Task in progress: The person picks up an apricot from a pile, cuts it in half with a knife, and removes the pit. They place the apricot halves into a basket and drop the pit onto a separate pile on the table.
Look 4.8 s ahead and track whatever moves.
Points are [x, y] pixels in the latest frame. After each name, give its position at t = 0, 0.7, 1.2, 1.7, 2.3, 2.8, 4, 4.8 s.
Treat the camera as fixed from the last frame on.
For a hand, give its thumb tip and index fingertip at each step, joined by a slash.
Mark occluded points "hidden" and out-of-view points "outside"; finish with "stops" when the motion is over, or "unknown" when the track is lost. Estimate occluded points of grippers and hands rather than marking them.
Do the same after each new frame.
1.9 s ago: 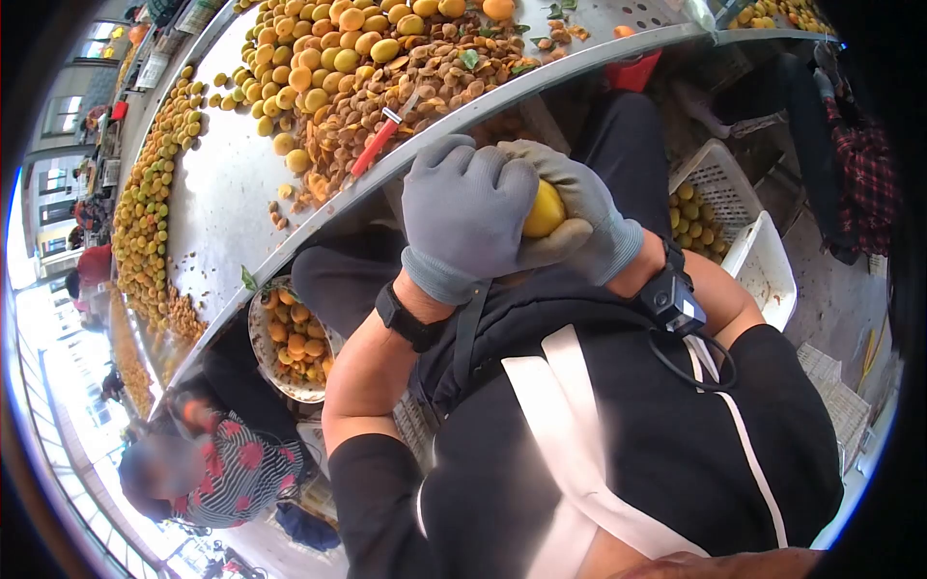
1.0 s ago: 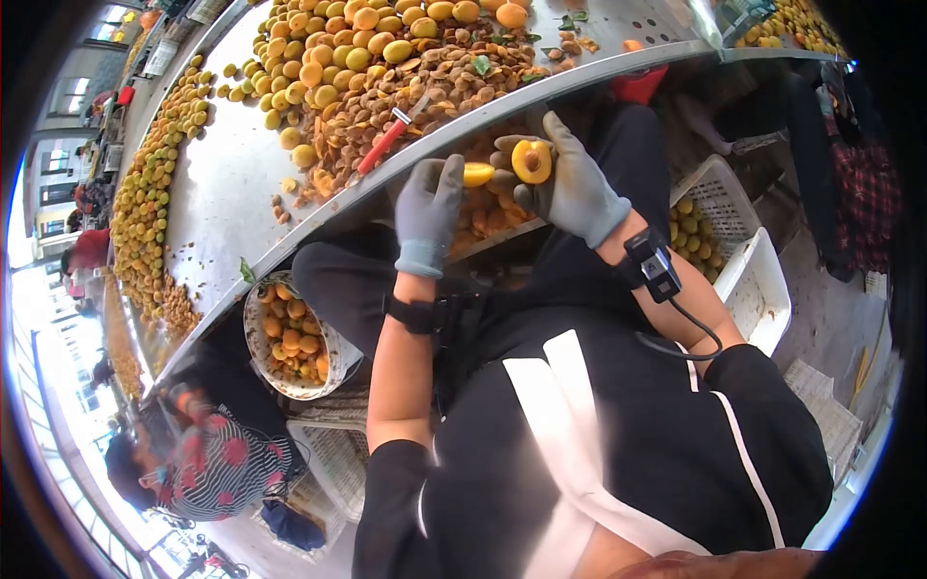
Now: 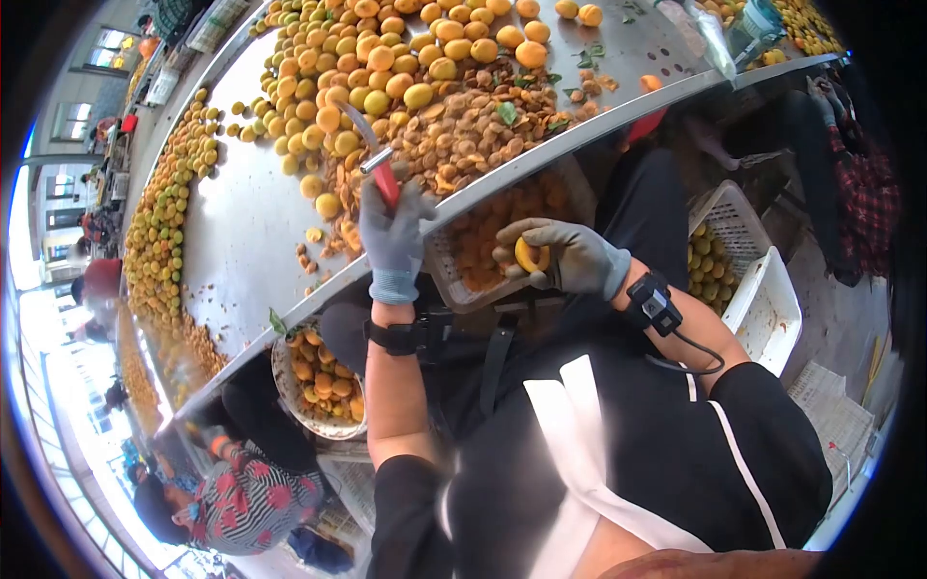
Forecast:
red-handled curved knife: [378, 162] [491, 255] [465, 257] [463, 242] [469, 263] [470, 267] [465, 277] [486, 294]
yellow-green apricot: [530, 255] [542, 292] [550, 320] [564, 266] [557, 302] [557, 304] [556, 301] [561, 312]
left hand: [410, 189]/[402, 180] [519, 285]/[533, 249] [489, 257]/[504, 218] [466, 244]/[465, 222] [474, 235]/[497, 202] [459, 228]/[477, 200] [462, 250]/[497, 228] [510, 263]/[528, 252]
right hand: [532, 231]/[505, 235] [515, 301]/[504, 291] [532, 305]/[528, 306] [542, 268]/[547, 267] [539, 294]/[530, 295] [539, 303]/[525, 292] [543, 319]/[531, 288] [546, 332]/[538, 303]

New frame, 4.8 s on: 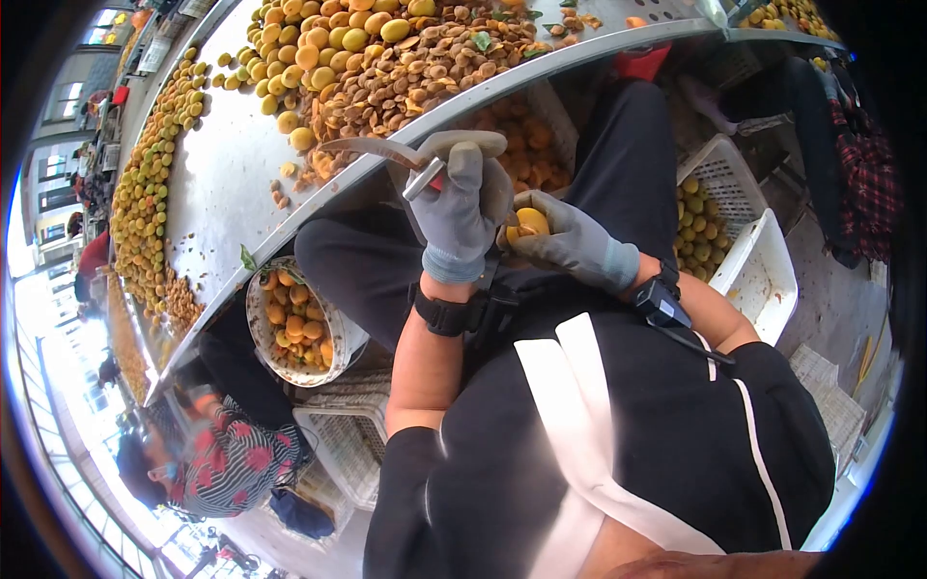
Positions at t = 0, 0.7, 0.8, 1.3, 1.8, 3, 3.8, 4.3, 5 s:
red-handled curved knife: [427, 174] [436, 154] [431, 151] [397, 159] [400, 147] [397, 159] [420, 168] [418, 174] [424, 158]
yellow-green apricot: [529, 226] [522, 225] [521, 223] [518, 214] [513, 211] [515, 229] [513, 229] [508, 231] [505, 244]
left hand: [457, 146]/[482, 142] [464, 132]/[487, 123] [460, 131]/[481, 122] [399, 129]/[435, 118] [396, 118]/[432, 111] [406, 125]/[440, 121] [456, 152]/[479, 144] [455, 157]/[477, 146] [440, 130]/[467, 130]
right hand: [510, 245]/[504, 217] [505, 236]/[497, 214] [504, 238]/[497, 214] [496, 237]/[489, 198] [490, 224]/[486, 209] [497, 257]/[484, 213] [502, 260]/[486, 231] [495, 261]/[482, 232] [525, 262]/[483, 240]

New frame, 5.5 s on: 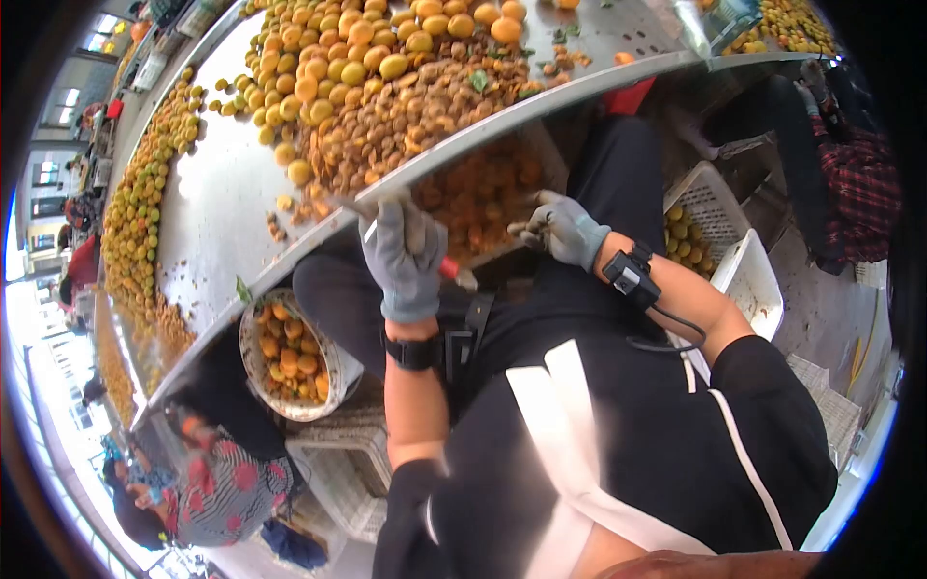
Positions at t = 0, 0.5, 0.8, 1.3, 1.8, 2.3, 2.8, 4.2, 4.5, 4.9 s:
red-handled curved knife: [380, 227] [412, 221] [458, 203] [443, 209] [499, 249] [499, 240] [492, 248] [500, 242] [496, 236] [486, 232]
yellow-orange apricot: [513, 12] [513, 12] [513, 13] [488, 102] [521, 194] [538, 227] [557, 209] [536, 206] [530, 205] [517, 209]
left hand: [381, 202]/[410, 204] [427, 206]/[436, 207] [482, 211]/[485, 208] [464, 195]/[463, 196] [527, 258]/[526, 235] [494, 248]/[487, 217] [520, 262]/[509, 244] [507, 265]/[492, 242] [498, 263]/[485, 241] [482, 248]/[471, 233]
right hand: [528, 220]/[513, 200] [475, 20]/[468, 16] [504, 12]/[520, 6] [490, 88]/[476, 86] [502, 212]/[493, 182] [521, 247]/[510, 214] [548, 236]/[530, 185] [533, 220]/[519, 188] [533, 206]/[519, 180] [528, 199]/[505, 183]

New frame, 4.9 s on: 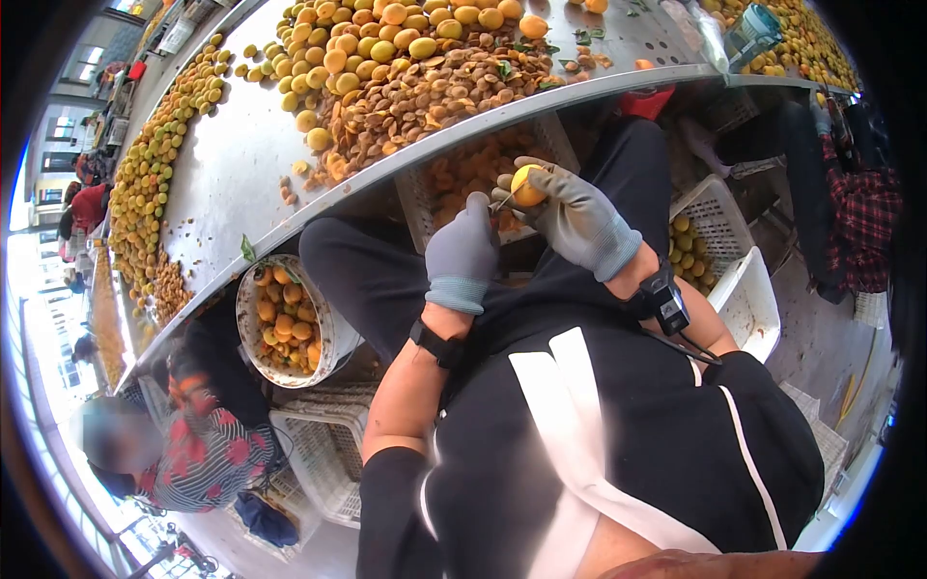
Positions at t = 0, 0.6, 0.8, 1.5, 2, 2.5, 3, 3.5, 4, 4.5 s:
left hand: [490, 224]/[481, 207] [489, 219]/[479, 207] [491, 214]/[481, 206] [497, 212]/[486, 199] [502, 208]/[492, 194] [524, 223]/[515, 198] [499, 221]/[490, 204] [496, 221]/[491, 207] [489, 217]/[482, 209] [493, 219]/[483, 206]
right hand: [540, 175]/[519, 160] [528, 184]/[514, 171] [520, 192]/[516, 174] [517, 189]/[512, 171] [531, 187]/[514, 166] [543, 206]/[517, 159] [534, 192]/[520, 171] [539, 204]/[521, 174] [542, 196]/[525, 175] [540, 184]/[525, 175]

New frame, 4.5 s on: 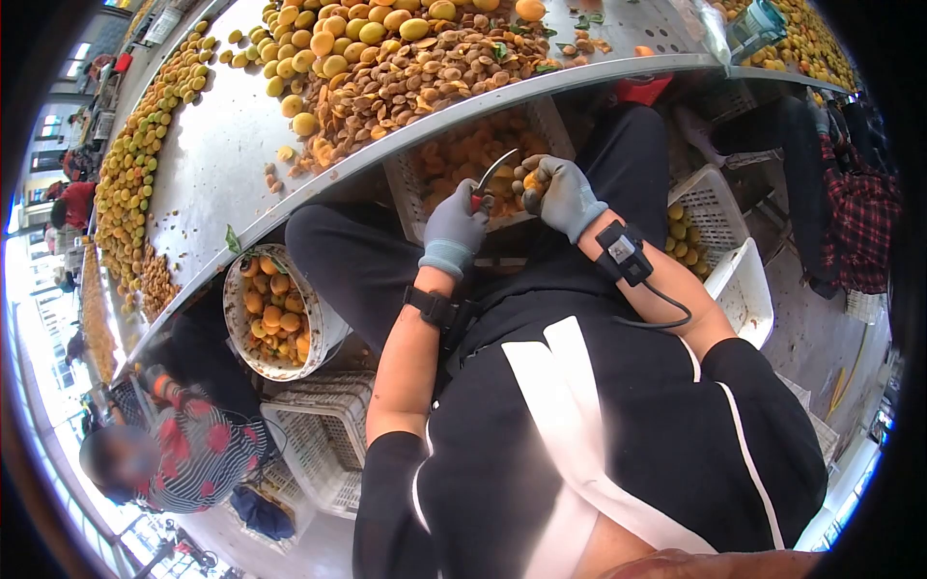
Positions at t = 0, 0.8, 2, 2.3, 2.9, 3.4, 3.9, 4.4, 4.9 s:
red-handled curved knife: [481, 190] [466, 190] [476, 179] [487, 204] [487, 202] [485, 196] [483, 200] [473, 201] [481, 212]
large orange apricot: [530, 9] [530, 9] [544, 101] [541, 160] [537, 169] [520, 170] [514, 178] [506, 193] [502, 229]
left hand: [486, 206]/[476, 192] [467, 208]/[462, 195] [494, 187]/[487, 167] [495, 217]/[489, 185] [484, 214]/[479, 183] [482, 212]/[474, 189] [474, 217]/[467, 198] [514, 221]/[490, 177] [522, 273]/[500, 183]
right hand: [536, 170]/[520, 161] [534, 165]/[516, 146] [544, 134]/[532, 78] [537, 199]/[520, 139] [527, 207]/[520, 141] [512, 189]/[512, 146] [533, 161]/[505, 162] [510, 199]/[493, 173] [511, 226]/[486, 213]

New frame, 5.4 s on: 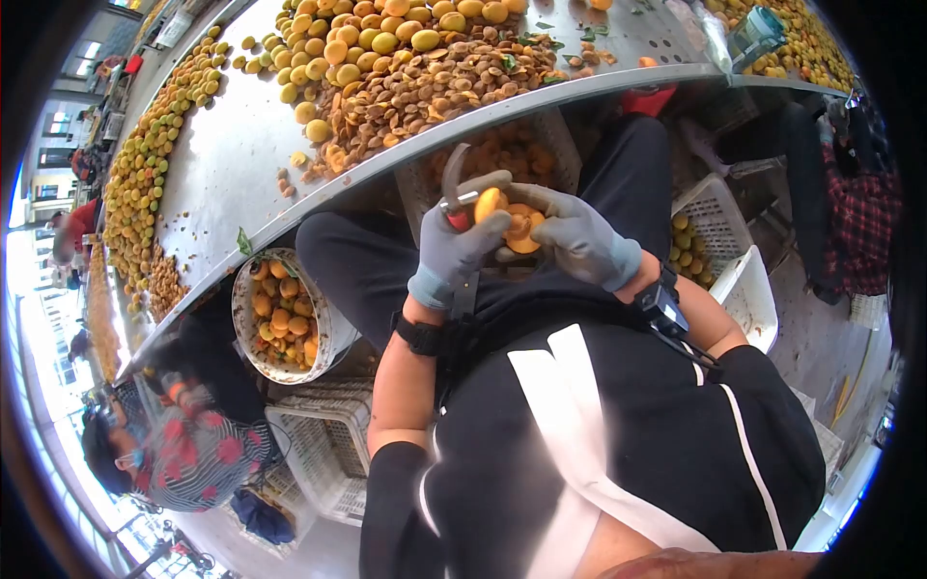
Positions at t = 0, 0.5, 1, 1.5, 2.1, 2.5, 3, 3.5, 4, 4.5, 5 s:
red-handled curved knife: [455, 204] [435, 189] [450, 186] [404, 184] [366, 195] [384, 192] [379, 186] [393, 191] [446, 190] [466, 196] [476, 230]
large orange apricot: [514, 223] [537, 200] [540, 186] hidden hidden hidden hidden hidden hidden hidden hidden
orange apricot: outside outside outside outside outside outside outside outside outside [528, 137] [528, 182]
brown apricot pit: [517, 226] [511, 161] hidden hidden hidden hidden hidden hidden hidden hidden hidden
left hand: [502, 216]/[497, 175] [463, 184]/[484, 167] [479, 184]/[439, 171] [433, 179]/[426, 166] [390, 183]/[389, 177] [409, 183]/[406, 170] [412, 180]/[410, 166] [423, 184]/[427, 176] [472, 188]/[477, 182] [484, 199]/[481, 170] [492, 232]/[486, 204]
right hand: [531, 232]/[493, 193] [544, 176]/[525, 171] [540, 179]/[525, 166] [547, 189]/[538, 186] [477, 159]/[477, 151] [475, 162]/[480, 156] [473, 183]/[470, 189] outside [589, 3]/outside [526, 143]/[502, 121] [527, 200]/[504, 158]

